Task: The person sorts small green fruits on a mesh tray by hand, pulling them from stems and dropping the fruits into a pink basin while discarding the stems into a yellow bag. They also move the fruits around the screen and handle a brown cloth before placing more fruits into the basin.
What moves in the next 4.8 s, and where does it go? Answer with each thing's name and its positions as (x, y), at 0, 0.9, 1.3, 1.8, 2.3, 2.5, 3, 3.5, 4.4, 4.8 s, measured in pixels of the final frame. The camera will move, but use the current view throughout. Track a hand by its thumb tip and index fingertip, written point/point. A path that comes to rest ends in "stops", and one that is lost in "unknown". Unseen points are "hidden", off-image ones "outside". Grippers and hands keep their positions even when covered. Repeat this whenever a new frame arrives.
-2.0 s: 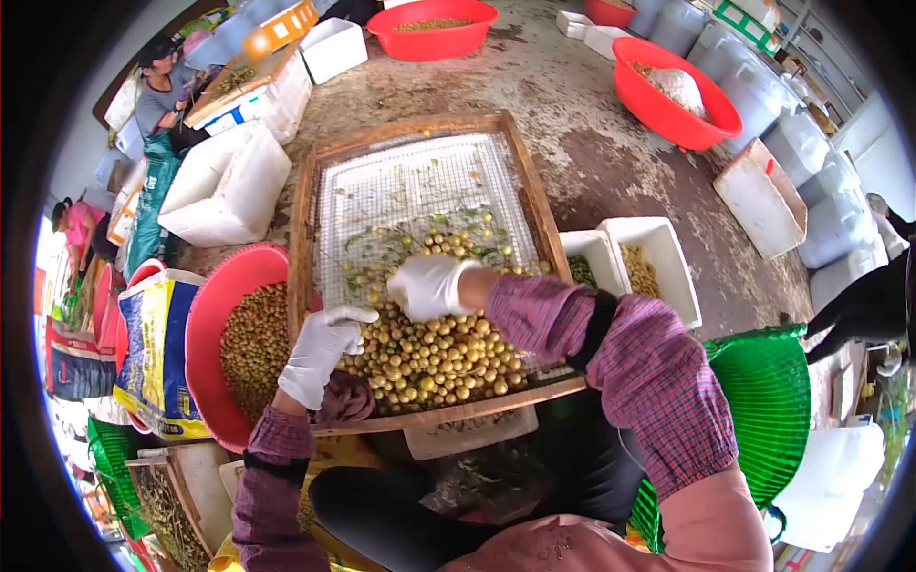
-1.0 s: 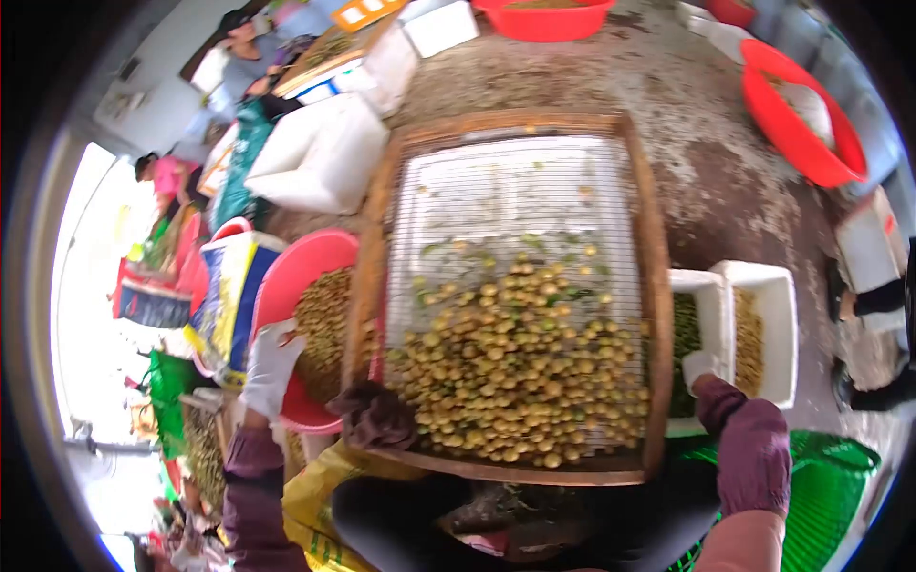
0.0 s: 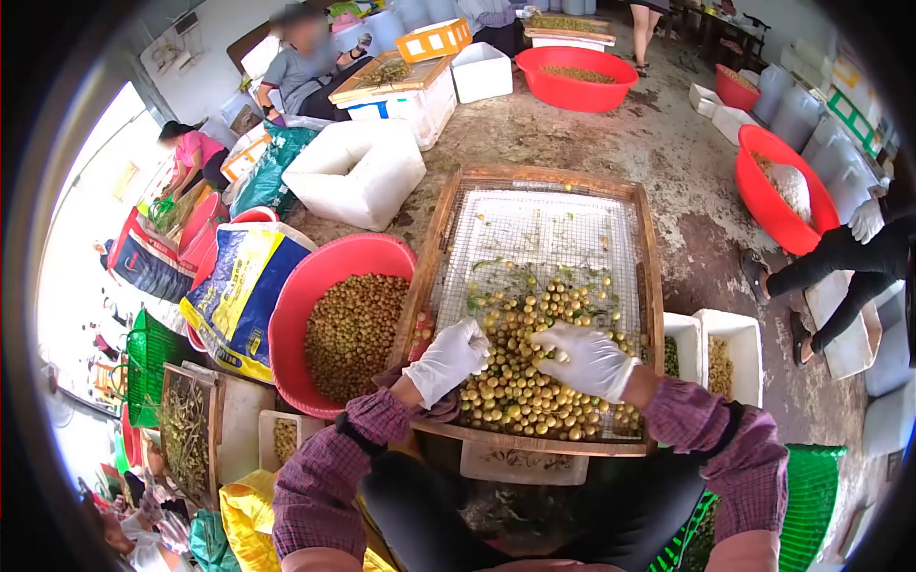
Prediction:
left hand: (485, 345)/(480, 347) (461, 334)/(465, 335) (474, 295)/(478, 287) (501, 334)/(513, 333) (562, 419)/(582, 392) (551, 391)/(561, 371) (515, 392)/(524, 382) (493, 362)/(488, 360) (468, 302)/(477, 296) (480, 310)/(485, 306)
right hand: (540, 367)/(542, 336) (592, 283)/(592, 273) (597, 306)/(595, 296) (580, 303)/(571, 299) (661, 358)/(667, 342) (614, 378)/(616, 365) (595, 336)/(607, 336) (571, 343)/(580, 341) (524, 356)/(531, 357) (533, 462)/(527, 455)

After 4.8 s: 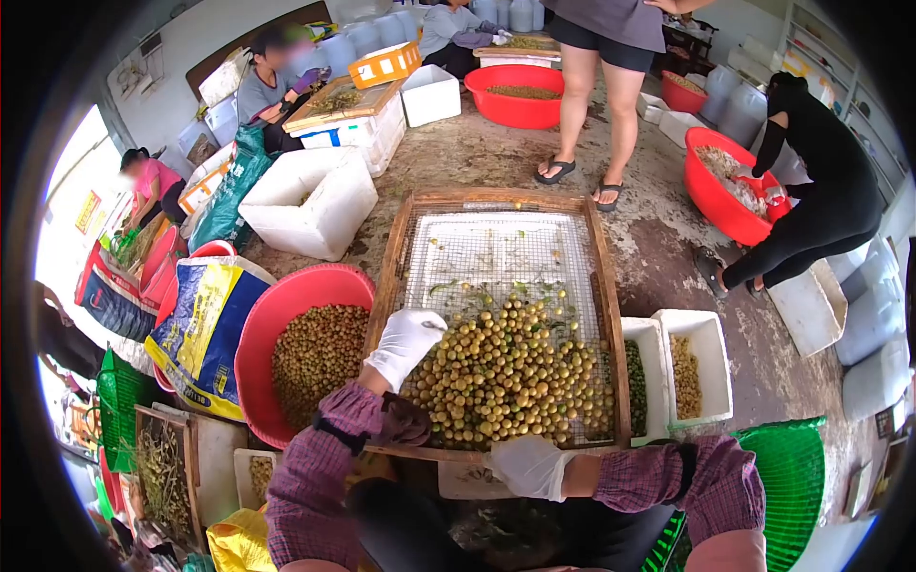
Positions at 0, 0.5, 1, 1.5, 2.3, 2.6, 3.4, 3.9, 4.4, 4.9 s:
brown cloth: (404, 420) (404, 420) (404, 420) (404, 420) (365, 442) (314, 451) (238, 468) (317, 446) (332, 440) hidden
left hand: (440, 333)/(445, 328) (470, 402)/(473, 398) (499, 390)/(496, 339) (443, 381)/(438, 355) (364, 417)/(373, 389) (309, 430)/(307, 390) (248, 438)/(258, 402) (309, 435)/(323, 421) (337, 367)/(347, 379) (380, 363)/(384, 358)
right hand: (509, 474)/(503, 468) (544, 308)/(515, 281) (522, 365)/(521, 328) (532, 369)/(521, 340) (379, 411)/(382, 378) (351, 441)/(354, 382) (344, 438)/(329, 411) (560, 329)/(557, 310) (608, 324)/(608, 331) (606, 329)/(619, 321)

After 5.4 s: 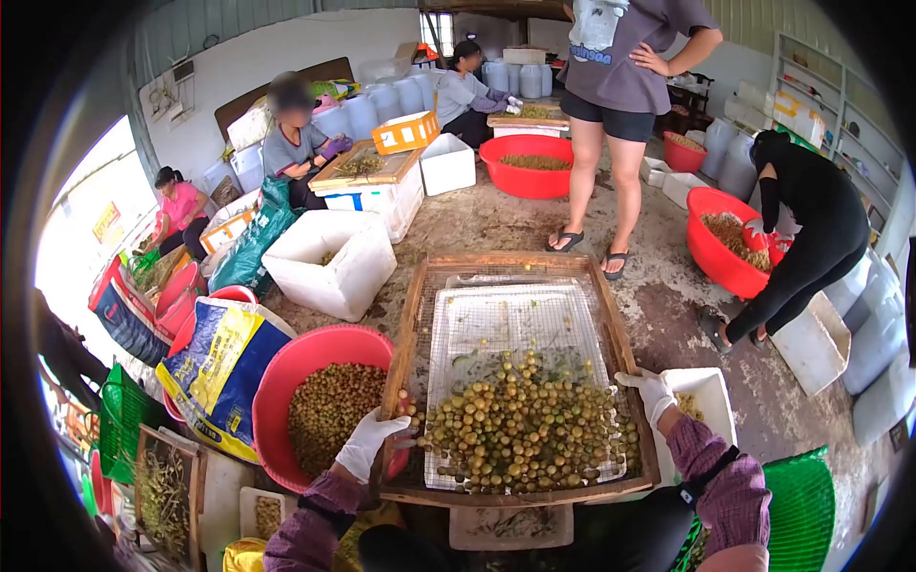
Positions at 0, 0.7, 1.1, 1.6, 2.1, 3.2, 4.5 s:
wood-framed wire mesh tray: (515, 369) (519, 367) (518, 385) (517, 417) (516, 347) (517, 376) (512, 385)
left hand: (406, 419)/(406, 404) (380, 396)/(388, 391) (376, 424)/(380, 412) (360, 468)/(365, 450) (366, 429)/(366, 414) (407, 433)/(403, 421) (415, 496)/(417, 494)
right hand: (617, 375)/(623, 371) (639, 340)/(633, 350) (652, 353)/(640, 360) (665, 379)/(655, 382) (666, 336)/(663, 333) (626, 371)/(632, 368) (541, 384)/(528, 371)

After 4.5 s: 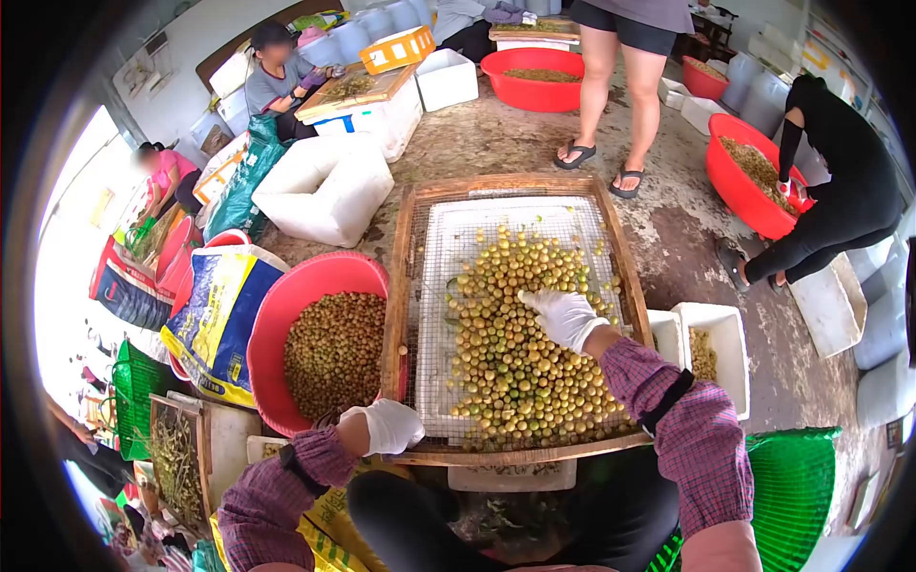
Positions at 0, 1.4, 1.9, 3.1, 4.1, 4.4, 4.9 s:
left hand: (402, 445)/(404, 442) (523, 328)/(535, 302) (505, 276)/(500, 252) (484, 373)/(486, 365) (504, 413)/(513, 409) (505, 403)/(508, 398) (490, 380)/(499, 373)
right hand: (543, 315)/(528, 299) (562, 245)/(563, 253) (530, 241)/(534, 226) (523, 372)/(511, 347) (536, 361)/(537, 351) (532, 372)/(533, 354) (513, 418)/(512, 413)

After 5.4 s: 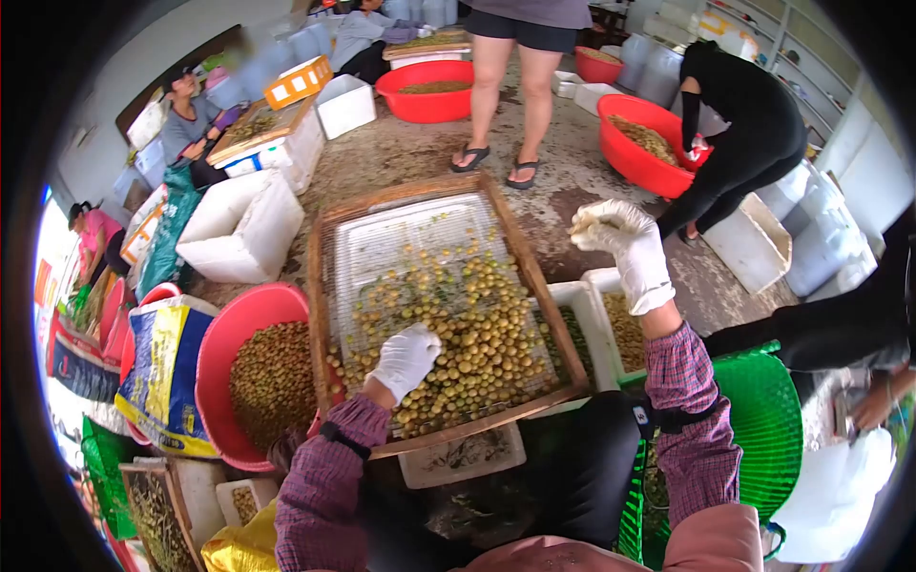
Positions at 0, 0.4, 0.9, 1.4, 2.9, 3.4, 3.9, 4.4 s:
left hand: (437, 347)/(434, 349) (416, 338)/(410, 342) (421, 359)/(416, 353) (418, 356)/(411, 359) (464, 341)/(467, 342) (427, 359)/(435, 355) (416, 371)/(422, 370) (415, 356)/(417, 347)
right hand: (590, 229)/(587, 215) (586, 273)/(587, 252) (441, 340)/(443, 334) (508, 386)/(520, 381) (479, 342)/(480, 344) (450, 351)/(450, 349) (473, 468)/(467, 463) (463, 316)/(442, 304)

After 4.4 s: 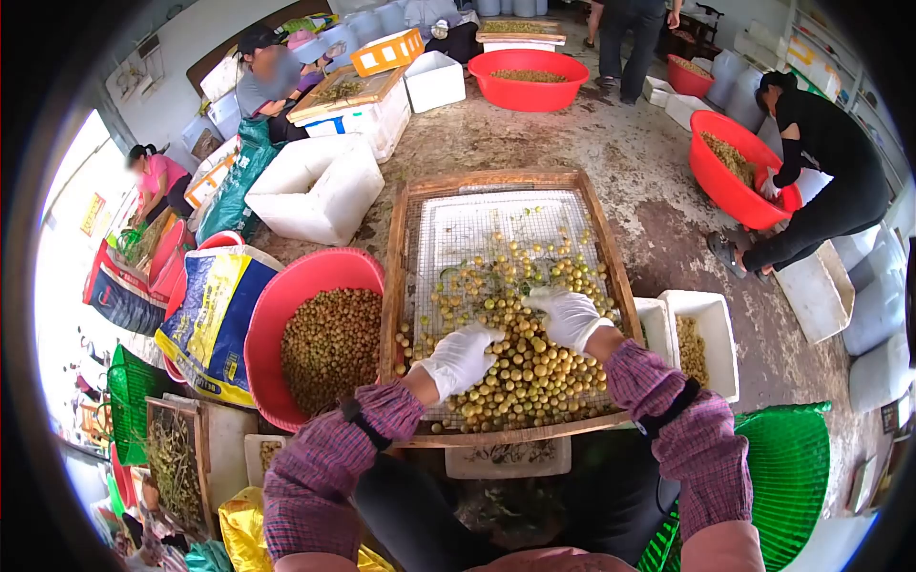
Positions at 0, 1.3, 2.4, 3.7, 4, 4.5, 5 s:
left hand: (495, 352)/(498, 343) (467, 341)/(467, 345) (490, 333)/(492, 332) (423, 285)/(436, 275) (439, 299)/(446, 291) (493, 327)/(495, 317) (497, 328)/(503, 300)
right hand: (549, 319)/(530, 302) (534, 328)/(531, 321) (496, 336)/(498, 341) (514, 318)/(505, 309) (519, 320)/(513, 314) (493, 318)/(493, 319) (531, 371)/(531, 371)

